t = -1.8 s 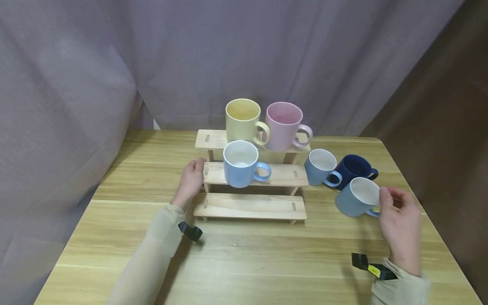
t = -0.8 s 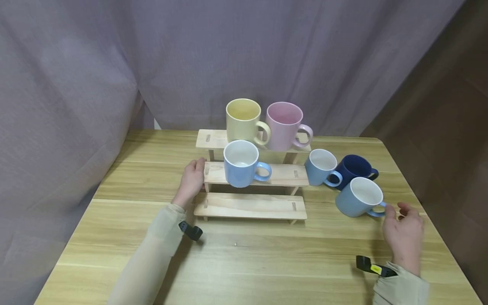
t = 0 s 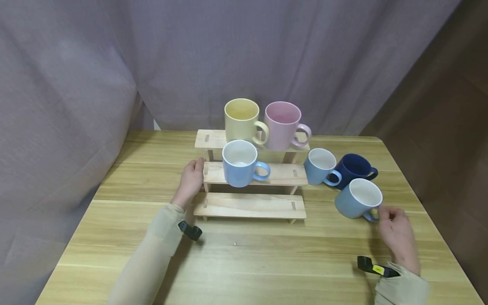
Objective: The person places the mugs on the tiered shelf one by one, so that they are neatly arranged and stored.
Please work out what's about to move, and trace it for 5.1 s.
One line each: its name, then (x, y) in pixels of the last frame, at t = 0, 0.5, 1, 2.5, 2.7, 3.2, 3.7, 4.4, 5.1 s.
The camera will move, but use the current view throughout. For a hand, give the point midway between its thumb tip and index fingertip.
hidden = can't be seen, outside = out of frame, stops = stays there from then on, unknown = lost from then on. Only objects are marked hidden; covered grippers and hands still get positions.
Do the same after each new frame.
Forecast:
light blue mug with white interior: (359, 198) (358, 200) (358, 196) (325, 176) (316, 173) (299, 170) (288, 167) stops
right hand: (392, 208) (383, 211) (384, 210) (354, 186) (345, 181) (326, 175) (315, 171) stops

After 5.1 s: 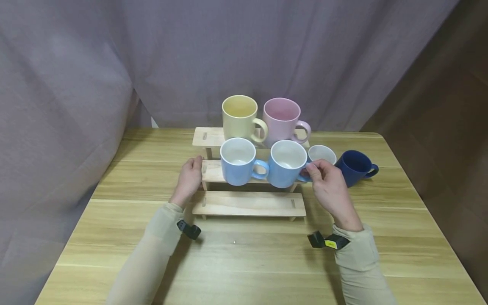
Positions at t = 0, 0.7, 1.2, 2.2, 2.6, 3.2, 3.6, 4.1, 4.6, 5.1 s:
light blue mug with white interior: (322, 156) (322, 156) (322, 156) (322, 156) (322, 156) (317, 163) (318, 166) (317, 168) (317, 172) (317, 180)
right hand: (312, 166) (309, 167) (306, 166) (355, 161) (346, 166) (339, 167) (340, 173) (339, 177) (339, 180) (343, 185)

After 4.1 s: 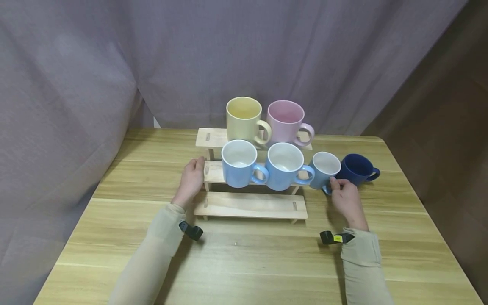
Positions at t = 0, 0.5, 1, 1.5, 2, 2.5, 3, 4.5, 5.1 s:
light blue mug with white interior: (324, 170) (324, 173) (324, 180) (328, 185) (326, 192) (327, 195) (323, 201) (249, 204) (245, 204)
right hand: (341, 180) (341, 183) (345, 188) (351, 195) (349, 202) (352, 204) (351, 210) (277, 208) (272, 206)

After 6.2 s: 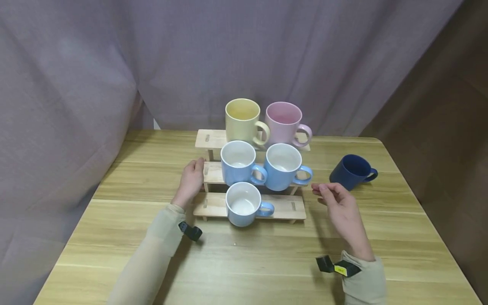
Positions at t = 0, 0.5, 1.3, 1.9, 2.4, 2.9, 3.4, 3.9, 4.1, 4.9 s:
right hand: (326, 185) (346, 184) (336, 188) (337, 186) (336, 185) (334, 185) (336, 185) (337, 183) (345, 182) (379, 178)

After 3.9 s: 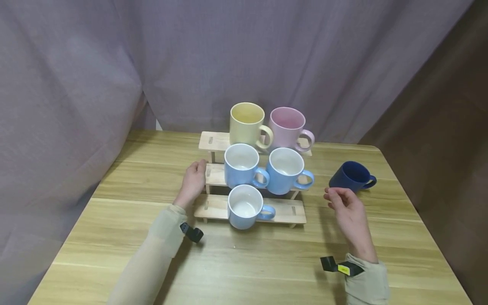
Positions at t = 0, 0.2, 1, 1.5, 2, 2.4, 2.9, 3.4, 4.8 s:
dark navy mug: (351, 177) (351, 177) (351, 177) (351, 177) (351, 177) (351, 178) (348, 179) (345, 181) (323, 207)
right hand: (337, 189) (345, 188) (378, 185) (371, 184) (376, 180) (377, 179) (377, 182) (368, 190) (349, 215)

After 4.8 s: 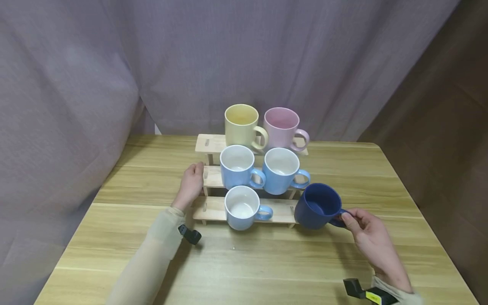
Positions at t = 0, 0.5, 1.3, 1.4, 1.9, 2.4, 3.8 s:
dark navy mug: (318, 206) (297, 205) (293, 208) stops
right hand: (347, 214) (326, 211) (321, 212) stops

